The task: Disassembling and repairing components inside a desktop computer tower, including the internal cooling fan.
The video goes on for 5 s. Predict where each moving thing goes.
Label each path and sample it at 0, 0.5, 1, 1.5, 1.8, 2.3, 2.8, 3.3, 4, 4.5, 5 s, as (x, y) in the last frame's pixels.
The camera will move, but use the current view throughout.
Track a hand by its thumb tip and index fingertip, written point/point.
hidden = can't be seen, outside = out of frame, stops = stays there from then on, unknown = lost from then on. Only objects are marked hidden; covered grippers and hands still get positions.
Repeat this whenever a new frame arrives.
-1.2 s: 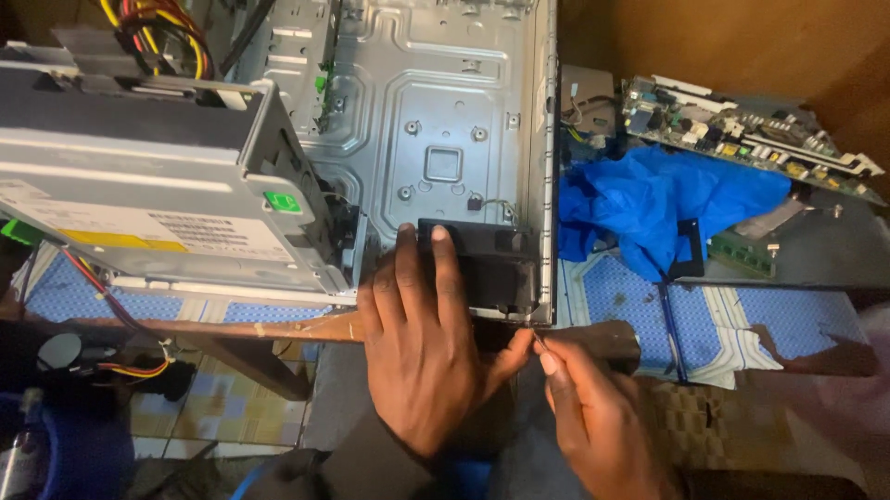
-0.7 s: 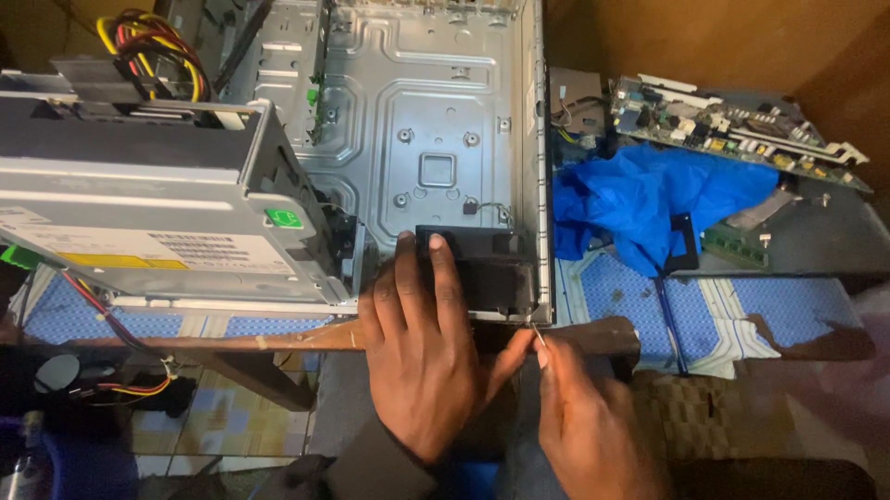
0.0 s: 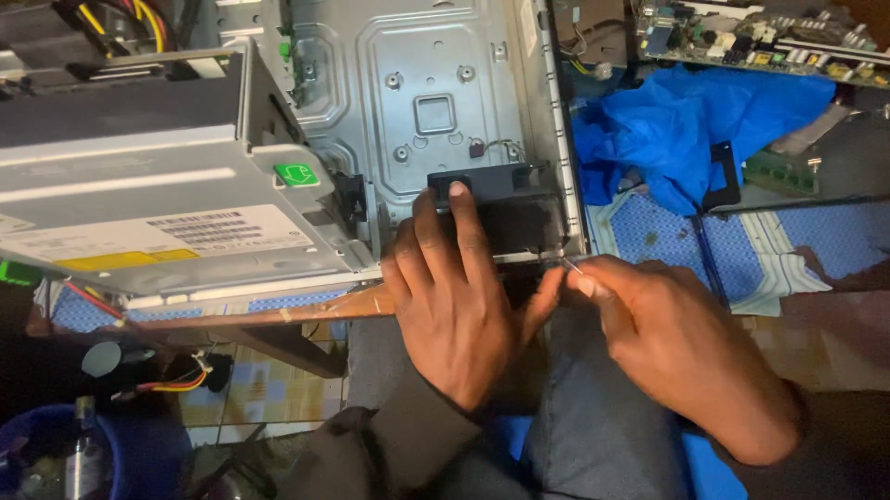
small silver screwdriver: (577, 271) (670, 250) (629, 240) (599, 242) (593, 243) (597, 236) (601, 228) (588, 244) (573, 264) (565, 266) (572, 318)
left hand: (557, 267)/(452, 187) (560, 257)/(468, 188) (550, 271)/(481, 188) (575, 270)/(485, 187) (576, 265)/(483, 186) (573, 262)/(468, 187) (566, 261)/(459, 186) (561, 262)/(473, 182) (560, 256)/(474, 180) (560, 263)/(482, 184) (556, 261)/(480, 188)
right hand: (584, 290)/(582, 280) (635, 233)/(626, 197) (592, 262)/(580, 221) (589, 257)/(593, 223) (586, 257)/(592, 222) (587, 253)/(574, 222) (574, 241)/(556, 232) (598, 255)/(570, 243) (578, 274)/(571, 255) (572, 267)/(565, 269) (580, 283)/(569, 272)

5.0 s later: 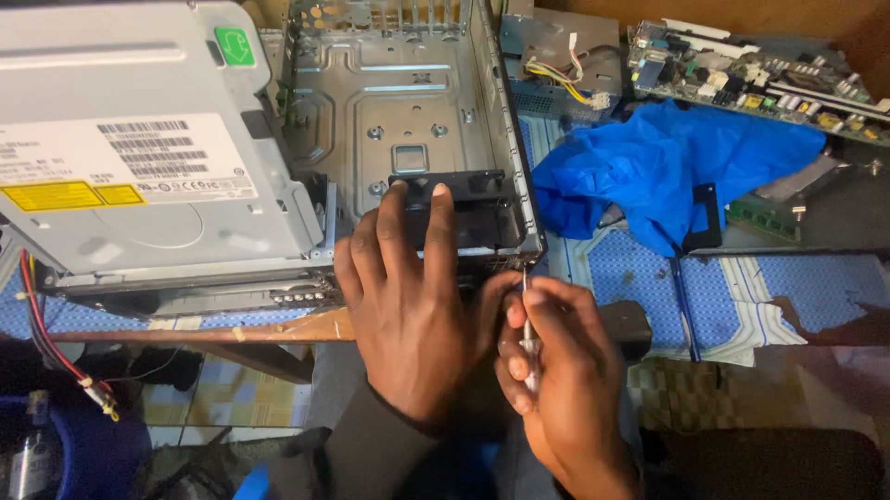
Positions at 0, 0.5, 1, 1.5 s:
small silver screwdriver: (528, 331) (541, 312) (526, 303) (535, 310)
right hand: (538, 295)/(530, 284) (549, 334)/(555, 313) (505, 328)/(509, 310) (541, 326)/(538, 301)

